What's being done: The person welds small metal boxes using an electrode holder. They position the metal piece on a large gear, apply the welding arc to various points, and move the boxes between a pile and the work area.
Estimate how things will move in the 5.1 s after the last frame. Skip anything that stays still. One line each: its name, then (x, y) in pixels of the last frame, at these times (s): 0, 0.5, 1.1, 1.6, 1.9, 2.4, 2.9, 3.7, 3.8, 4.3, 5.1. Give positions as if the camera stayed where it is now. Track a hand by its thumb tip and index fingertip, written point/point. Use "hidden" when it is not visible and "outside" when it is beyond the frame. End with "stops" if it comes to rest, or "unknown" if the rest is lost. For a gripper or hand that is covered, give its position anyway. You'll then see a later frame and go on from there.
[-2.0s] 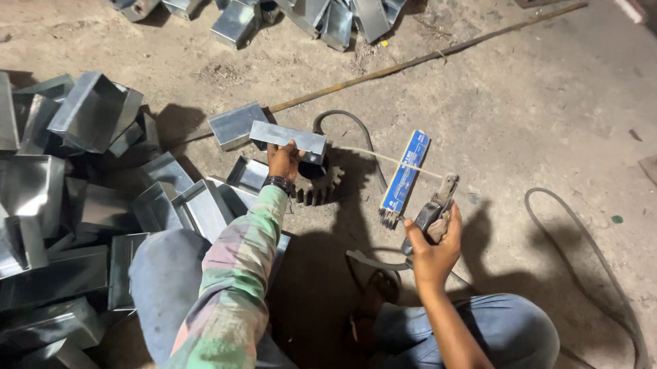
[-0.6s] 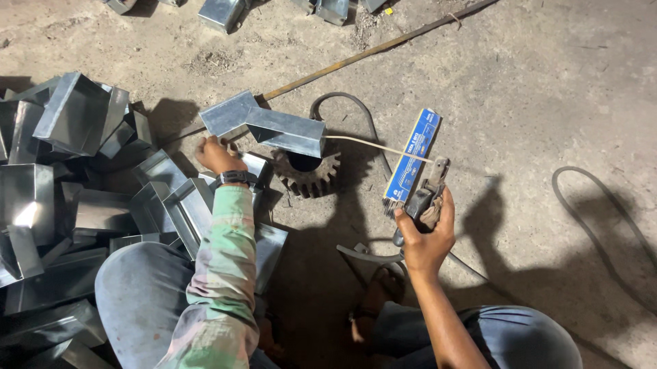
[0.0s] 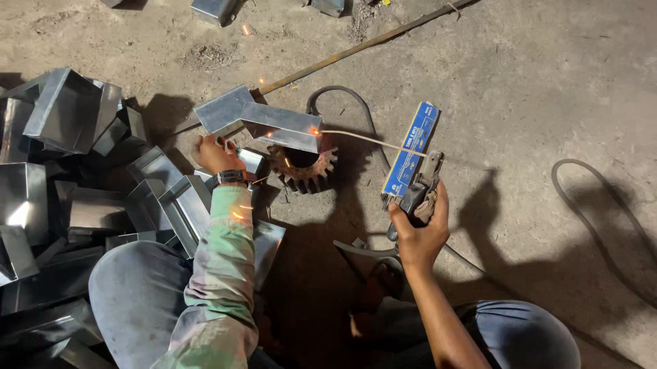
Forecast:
electrode holder with welding rod: (417, 195) (418, 194) (429, 187) (435, 166) (431, 168) (433, 168) (430, 167) (429, 170) (429, 171) (440, 171) (433, 166)
small open sheet-metal box: (281, 128) (281, 128) (280, 131) (287, 130) (289, 145) (286, 142) (284, 135) (284, 135) (284, 135) (290, 143) (290, 123)
left hand: (213, 139)/(200, 137) (216, 140)/(210, 139) (235, 137)/(228, 137) (277, 118)/(269, 112) (294, 126)/(299, 123) (267, 112)/(267, 109) (234, 92)/(232, 93) (241, 99)/(234, 100) (248, 101)/(242, 100) (285, 149)/(283, 141) (279, 121)/(278, 117)
right hand: (393, 207)/(435, 181) (394, 210)/(434, 181) (400, 196)/(444, 172) (412, 171)/(448, 154) (410, 176)/(447, 157) (414, 180)/(448, 157) (409, 181)/(443, 158) (409, 184)/(440, 159) (410, 185)/(440, 159) (418, 178)/(451, 157) (412, 180)/(447, 157)

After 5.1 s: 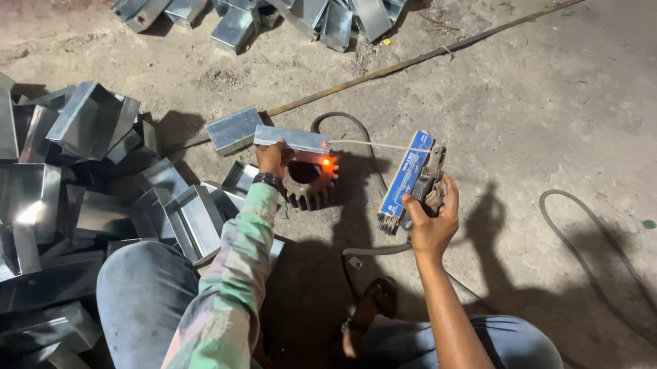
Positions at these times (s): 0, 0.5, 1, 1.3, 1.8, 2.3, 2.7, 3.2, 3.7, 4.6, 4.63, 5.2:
electrode holder with welding rod: (427, 184) (422, 184) (421, 183) (419, 183) (420, 186) (417, 151) (428, 161) (428, 163) (416, 163) (416, 164) (416, 164) (427, 201)
left hand: (281, 143)/(280, 140) (263, 139)/(265, 148) (230, 160)/(225, 162) (229, 160)/(223, 163) (237, 163)/(234, 164) (264, 150)/(265, 150) (276, 133)/(275, 128) (300, 142)/(299, 137) (243, 134)/(241, 130) (235, 132)/(235, 129) (235, 132)/(235, 129) (280, 167)/(289, 154)
right hand: (407, 197)/(440, 177) (402, 196)/(438, 174) (398, 197)/(435, 174) (401, 199)/(432, 174) (397, 197)/(430, 175) (398, 169)/(432, 145) (406, 170)/(438, 149) (410, 175)/(442, 152) (400, 177)/(430, 150) (399, 177)/(431, 151) (399, 177)/(431, 151) (430, 175)/(423, 186)

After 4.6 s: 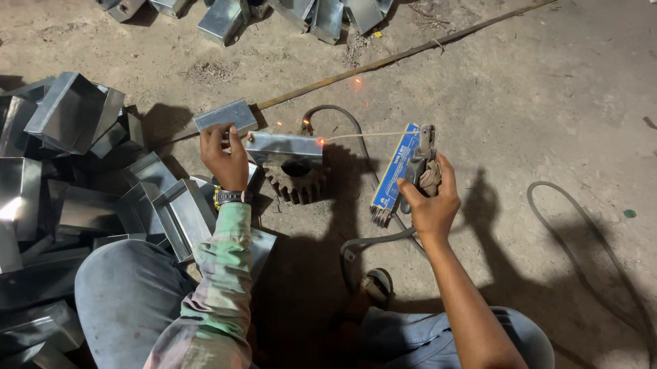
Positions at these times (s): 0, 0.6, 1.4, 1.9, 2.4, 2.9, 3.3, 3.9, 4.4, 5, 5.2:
electrode holder with welding rod: (420, 166) (429, 204) (456, 180) (423, 169) (421, 167) (420, 169) (440, 166) (502, 131) (500, 155) (585, 142) (477, 163)
left hand: (232, 127)/(232, 124) (276, 163)/(286, 150) (281, 164)/(288, 150) (247, 141)/(253, 124) (238, 138)/(246, 127) (242, 141)/(246, 131) (252, 143)/(255, 133) (267, 124)/(269, 113) (263, 133)/(265, 123) (290, 133)/(293, 123) (295, 129)/(296, 122)
right hand: (402, 180)/(435, 153) (433, 177)/(425, 188) (444, 180)/(457, 169) (405, 184)/(444, 158) (402, 184)/(429, 155) (403, 186)/(430, 156) (414, 179)/(448, 155) (456, 153)/(525, 130) (468, 163)/(523, 150) (545, 154)/(613, 145) (460, 163)/(498, 153)

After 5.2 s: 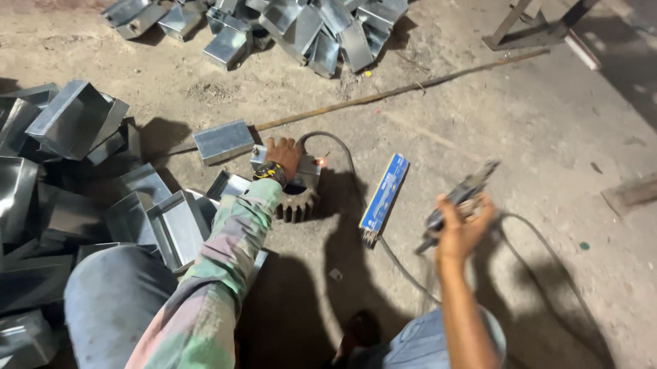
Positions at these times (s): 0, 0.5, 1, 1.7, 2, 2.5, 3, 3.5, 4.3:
electrode holder with welding rod: (462, 199) (447, 189) (447, 199) (409, 195) (406, 192) (416, 193) (414, 194) (411, 191) (411, 189)
small open sheet-metal box: (286, 167) (310, 146) (304, 175) hidden hidden hidden hidden hidden hidden
small open sheet-metal box: (181, 228) (181, 228) (181, 228) (198, 219) (204, 182) (300, 158) (291, 158) stops
left hand: (294, 157)/(295, 150) (293, 168)/(283, 139) (292, 170)/(290, 166) (217, 201)/(188, 206) (218, 170)/(212, 173) (292, 149)/(288, 149) (253, 174)/(250, 175) (239, 185)/(235, 182) (239, 183)/(236, 182)
right hand: (447, 198)/(480, 191) (428, 190)/(454, 183) (429, 199)/(453, 195) (392, 206)/(418, 191) (390, 203)/(419, 188) (396, 204)/(430, 188) (397, 205)/(429, 187) (395, 206)/(424, 184) (398, 202)/(420, 183)

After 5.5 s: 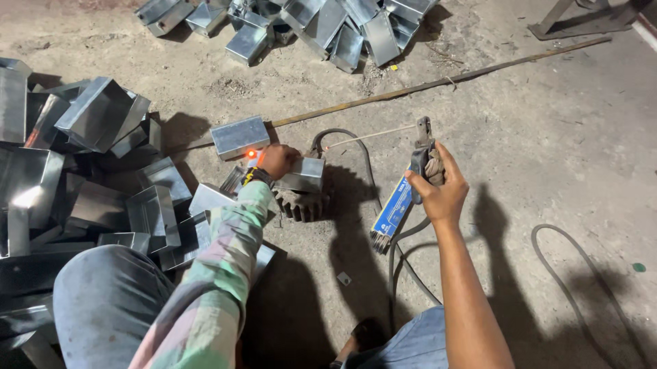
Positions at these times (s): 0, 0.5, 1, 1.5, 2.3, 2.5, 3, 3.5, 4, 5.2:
electrode holder with welding rod: (422, 158) (425, 159) (423, 160) (421, 162) (423, 163) (435, 162) (423, 162) (421, 163) (446, 158) (436, 164)
left hand: (294, 160)/(299, 157) (255, 168)/(254, 162) (237, 177)/(235, 173) (239, 177)/(238, 174) (245, 182)/(244, 178) (244, 180)/(244, 178) (243, 179)/(242, 178) (242, 180)/(241, 179) (282, 172)/(274, 158) (286, 153)/(286, 156)
right hand: (408, 171)/(435, 143) (415, 176)/(438, 145) (412, 175)/(435, 145) (410, 177)/(433, 146) (413, 180)/(427, 149) (417, 178)/(438, 146) (410, 179)/(432, 148) (414, 181)/(425, 149) (431, 173)/(455, 144) (424, 179)/(445, 152)

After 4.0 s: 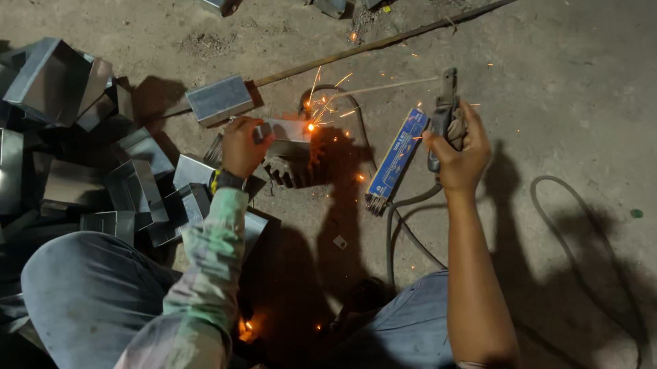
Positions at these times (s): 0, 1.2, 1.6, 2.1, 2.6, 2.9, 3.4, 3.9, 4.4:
electrode holder with welding rod: (443, 116) (432, 124) (432, 124) (428, 125) (425, 126) (424, 125) (423, 124) (435, 122) (438, 124)
small open sheet-metal box: (275, 137) (280, 126) (280, 123) stops
left hand: (268, 138)/(259, 123) (272, 118)/(273, 121) (268, 120)/(267, 126) (223, 145)/(214, 142) (213, 150)/(204, 146) (214, 149)/(206, 147) (216, 151)/(207, 151) (227, 147)/(223, 145) (264, 102)/(261, 97)
right hand: (427, 134)/(454, 100) (419, 140)/(442, 109) (418, 140)/(444, 108) (416, 142)/(442, 108) (414, 142)/(439, 109) (412, 144)/(434, 110) (412, 143)/(427, 111) (417, 139)/(438, 106) (422, 138)/(449, 109)

